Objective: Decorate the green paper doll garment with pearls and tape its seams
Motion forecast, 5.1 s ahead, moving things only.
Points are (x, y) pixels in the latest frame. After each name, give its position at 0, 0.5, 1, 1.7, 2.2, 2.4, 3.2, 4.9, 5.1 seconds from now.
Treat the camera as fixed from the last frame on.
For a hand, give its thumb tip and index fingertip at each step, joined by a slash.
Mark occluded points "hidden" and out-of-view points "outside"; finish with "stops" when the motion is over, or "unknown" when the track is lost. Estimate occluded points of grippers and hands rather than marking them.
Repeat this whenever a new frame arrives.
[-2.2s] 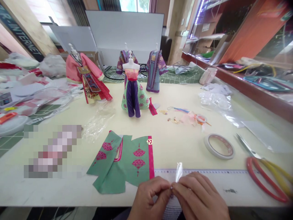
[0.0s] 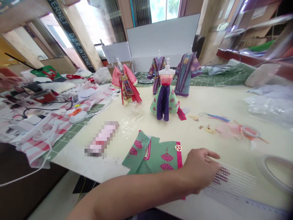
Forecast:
clear sheet of pearl stickers: (229, 182) (233, 160) (240, 170) stops
strip of white pearls: hidden hidden hidden hidden hidden (213, 188) (195, 179) (169, 202) (169, 202)
left hand: (222, 168)/(222, 159) (219, 151)/(216, 147) (231, 152)/(213, 136) (223, 189)/(229, 196) (212, 188)/(216, 197) (206, 187)/(209, 198) (186, 166)/(184, 173) unknown

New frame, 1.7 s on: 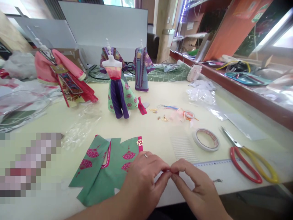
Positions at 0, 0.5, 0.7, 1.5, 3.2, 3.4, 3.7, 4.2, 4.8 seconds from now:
strip of white pearls: hidden hidden (160, 173) (148, 170) (127, 205) (125, 206) (125, 194) (138, 165) (142, 157)
left hand: (168, 169)/(172, 174) (160, 173)/(162, 180) (155, 175)/(156, 184) (138, 161)/(136, 170) unknown
right hand: (175, 173)/(173, 176) (167, 176)/(168, 174) (165, 176)/(162, 177) (158, 176)/(154, 182) (140, 209)/(140, 215) (137, 214)/outside (138, 211)/(135, 218) (142, 184)/(141, 191) (146, 170)/(143, 175)

